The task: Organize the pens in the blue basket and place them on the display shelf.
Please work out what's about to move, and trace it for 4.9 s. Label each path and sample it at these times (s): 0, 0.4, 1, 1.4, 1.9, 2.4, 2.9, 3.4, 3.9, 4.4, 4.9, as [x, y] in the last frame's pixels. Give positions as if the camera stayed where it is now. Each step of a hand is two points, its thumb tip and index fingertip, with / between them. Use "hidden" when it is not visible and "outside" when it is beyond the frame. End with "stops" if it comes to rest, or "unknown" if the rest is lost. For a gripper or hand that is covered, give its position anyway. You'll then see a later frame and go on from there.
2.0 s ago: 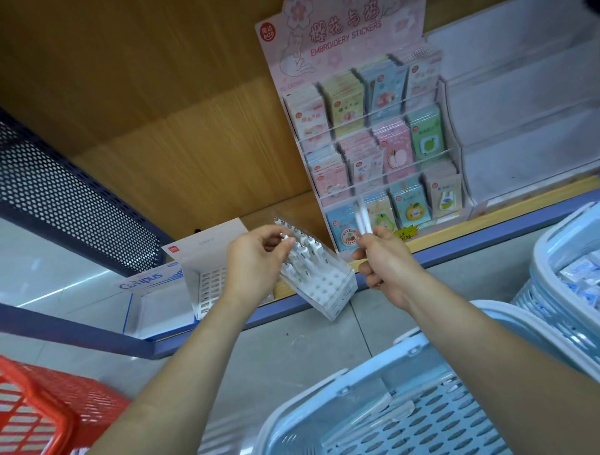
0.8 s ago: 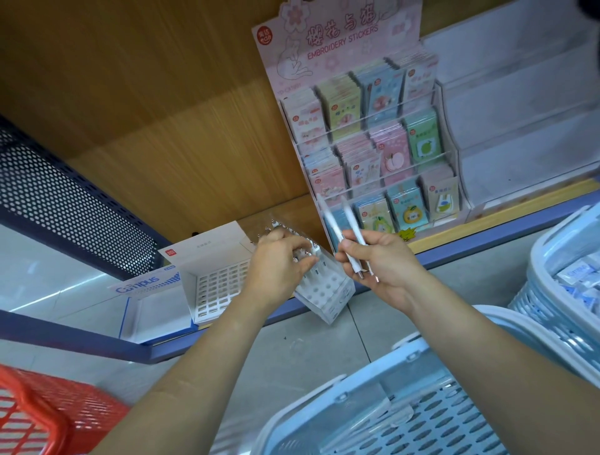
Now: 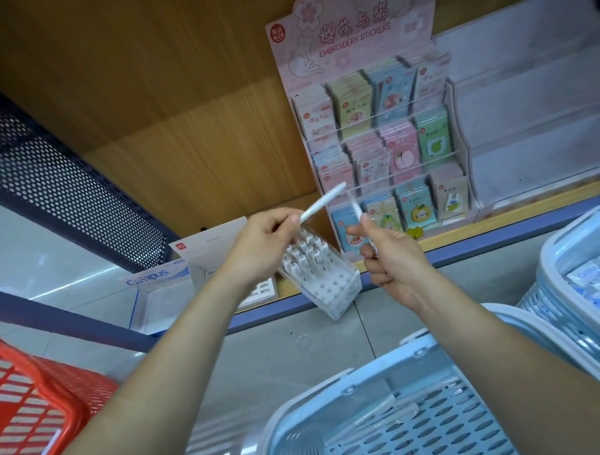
white pen: [314, 207] [301, 263] [307, 266] [307, 269] [304, 265] hidden hidden hidden hidden hidden hidden
white pen: [363, 222] [363, 233] [355, 231] [348, 230] [352, 228] [354, 242] [297, 256] [300, 269] stops
left hand: [292, 216]/[309, 220] [289, 250]/[291, 252] [313, 261]/[306, 255] [315, 267]/[309, 257] [309, 254]/[311, 249] [312, 239]/[312, 236] [301, 232]/[292, 234] [301, 251]/[296, 252] [300, 255]/[296, 253] [303, 260]/[302, 256] [302, 258]/[295, 259]
right hand: [362, 218]/[348, 229] [355, 237]/[352, 228] [352, 236]/[351, 231] [355, 242]/[355, 227] [365, 228]/[372, 217] [359, 222]/[356, 216] [354, 248]/[354, 238] [349, 261]/[347, 251] [343, 244]/[345, 245] [344, 266]/[341, 267] [349, 249]/[346, 248]

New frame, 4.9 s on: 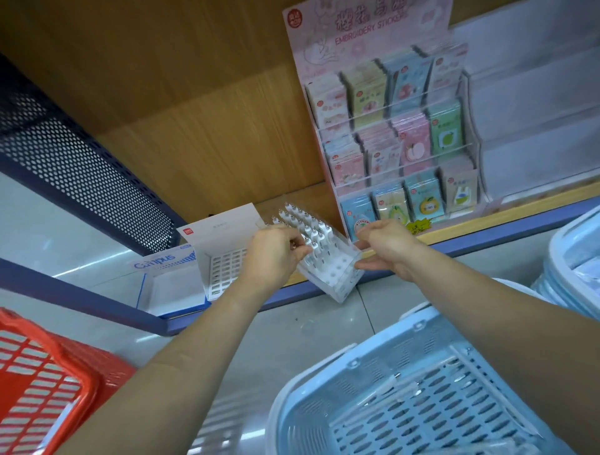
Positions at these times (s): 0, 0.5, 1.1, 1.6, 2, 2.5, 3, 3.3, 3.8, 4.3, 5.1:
bunch of white pens: [394, 398] [394, 398] [394, 398] [400, 415] [409, 432] outside [410, 421] [403, 365] [503, 355] [522, 326] [368, 234]
left hand: [311, 245]/[304, 246] [379, 364]/[378, 321] [399, 321]/[409, 309] [377, 374]/[381, 329] [375, 396]/[373, 367] [410, 446]/[385, 438] [387, 422]/[381, 408] [373, 369]/[378, 347] [368, 332]/[362, 329] [357, 327]/[331, 317] [359, 177]/[358, 194]
right hand: [357, 238]/[354, 236] [420, 339]/[406, 315] [427, 307]/[426, 305] [412, 353]/[428, 321] [400, 374]/[426, 382] [394, 411]/[425, 436] [437, 439]/[443, 422] [415, 379]/[437, 373] [445, 319]/[471, 325] [457, 270]/[478, 290] [357, 202]/[336, 229]

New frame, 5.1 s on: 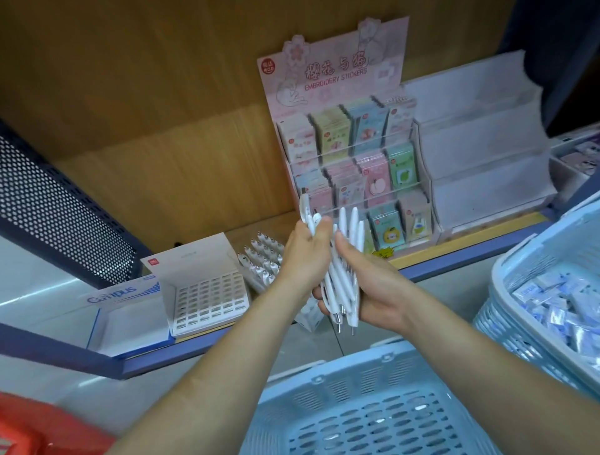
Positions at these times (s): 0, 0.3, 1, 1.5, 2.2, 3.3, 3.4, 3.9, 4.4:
bunch of white pens: [339, 267] [344, 261] [367, 253] [366, 258] [354, 263] [347, 262] [346, 265] [349, 255] [357, 252]
white pen: hidden hidden [300, 248] [309, 269] [306, 273] hidden hidden hidden hidden
white pen: hidden hidden hidden hidden hidden hidden hidden [340, 269] [310, 245]
left hand: [329, 211]/[328, 225] [328, 216]/[334, 233] [307, 236]/[297, 225] [318, 262]/[311, 253] [314, 258]/[310, 252] [321, 226]/[324, 236] [318, 222]/[322, 233] [333, 246]/[318, 235] [298, 217]/[290, 212]
right hand: [329, 235]/[309, 259] [323, 258]/[321, 264] [344, 245]/[344, 250] [342, 249]/[341, 253] [329, 270]/[342, 250] [334, 282]/[334, 266] [333, 284]/[330, 272] [327, 257]/[327, 254] [334, 255]/[329, 257]

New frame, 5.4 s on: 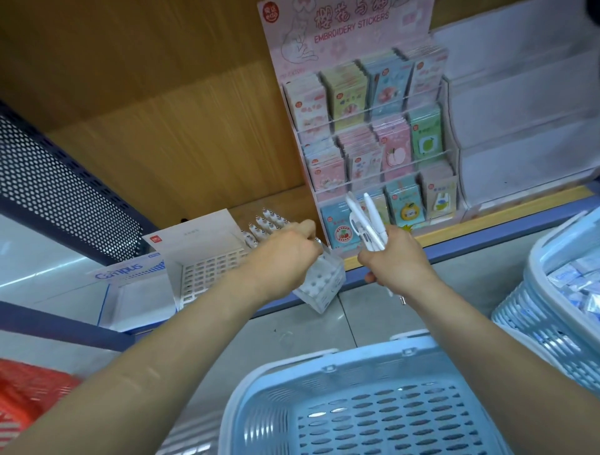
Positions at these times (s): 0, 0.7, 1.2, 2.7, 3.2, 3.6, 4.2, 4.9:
bunch of white pens: [371, 235] [367, 241] [364, 246] [356, 233] [385, 230] [391, 227] [382, 231] [374, 236]
white pen: [317, 244] [319, 258] [328, 260] hidden hidden hidden hidden hidden
white pen: hidden hidden hidden [314, 197] [327, 239] [326, 235] [289, 250] [310, 260]
left hand: [299, 257]/[314, 254] [314, 256]/[326, 245] [323, 260]/[338, 247] [311, 177]/[320, 182] [323, 248]/[342, 238] [287, 239]/[289, 233] [274, 237]/[276, 230] [313, 247]/[318, 240]
right hand: [361, 253]/[366, 241] [352, 258]/[356, 246] [342, 258]/[345, 248] [345, 257]/[346, 244] [355, 227]/[362, 235] [362, 231]/[366, 235] [361, 237]/[358, 233] [353, 233]/[357, 237]

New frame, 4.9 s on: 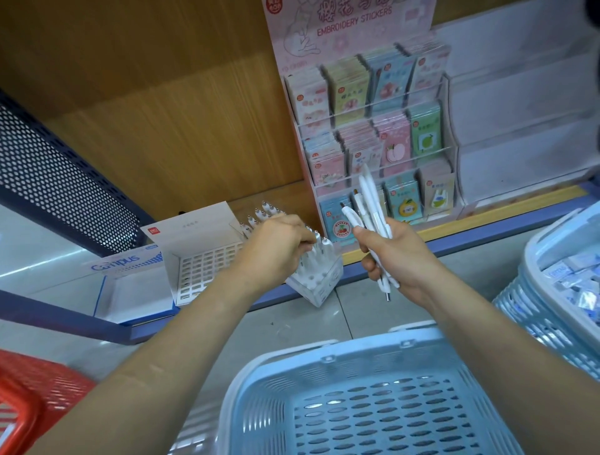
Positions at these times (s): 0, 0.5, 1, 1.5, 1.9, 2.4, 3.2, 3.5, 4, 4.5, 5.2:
bunch of white pens: [374, 230] [377, 227] [365, 226] [383, 230] [377, 232] [376, 229] [377, 229] [385, 226] [379, 221] [379, 219] [382, 213]
white pen: hidden hidden [351, 241] [301, 250] [312, 257] [316, 256] hidden hidden hidden hidden hidden
white pen: hidden hidden hidden [361, 229] [349, 228] [348, 224] [332, 223] [285, 230] [301, 257] [303, 262] hidden
white pen: hidden hidden hidden hidden hidden hidden hidden [375, 247] [364, 228] [356, 229] [339, 221]
left hand: [313, 240]/[318, 233] [312, 246]/[314, 235] [335, 211]/[332, 213] [299, 237]/[305, 225] [309, 252]/[314, 243] [322, 244]/[324, 238] [299, 191]/[306, 196] [271, 203]/[271, 193] [301, 245]/[301, 237] [305, 251]/[308, 239] [307, 235]/[313, 226]
right hand: [353, 227]/[356, 231] [353, 222]/[353, 227] [343, 229]/[341, 238] [366, 231]/[351, 236] [352, 235]/[350, 232] [353, 232]/[352, 230] [354, 223]/[338, 225] [365, 237]/[350, 228] [359, 226]/[346, 227] [354, 238]/[349, 233] [353, 234]/[345, 230]

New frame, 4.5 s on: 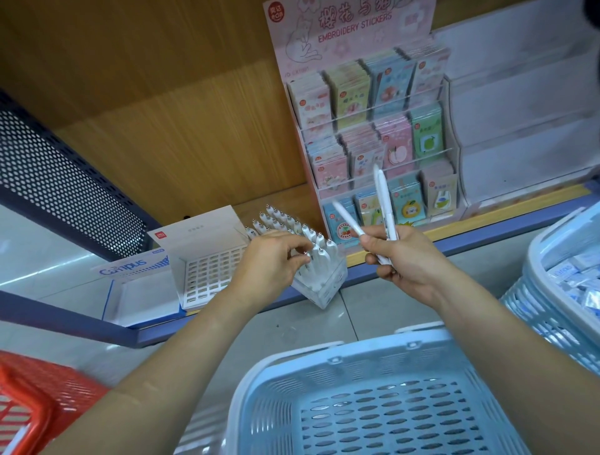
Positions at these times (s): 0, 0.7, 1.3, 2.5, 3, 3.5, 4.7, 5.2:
bunch of white pens: [382, 220] [385, 215] [382, 209] [376, 212] [379, 212] [392, 199] [362, 234] [363, 240]
white pen: [359, 231] [342, 223] [309, 218] [306, 272] [309, 269] hidden hidden hidden
white pen: hidden hidden hidden [347, 231] [346, 234] [330, 237] [291, 248] [300, 270]
left hand: [309, 253]/[312, 241] [311, 237]/[317, 228] [285, 218]/[304, 220] [312, 269]/[314, 263] [316, 268]/[322, 254] [310, 235]/[312, 228] [295, 247]/[290, 222] [303, 261]/[303, 252]
right hand: [357, 240]/[353, 235] [356, 236]/[349, 232] [361, 213]/[358, 232] [361, 237]/[362, 235] [358, 244]/[364, 233] [359, 240]/[377, 228] [380, 232]/[368, 229] [379, 226]/[380, 224]

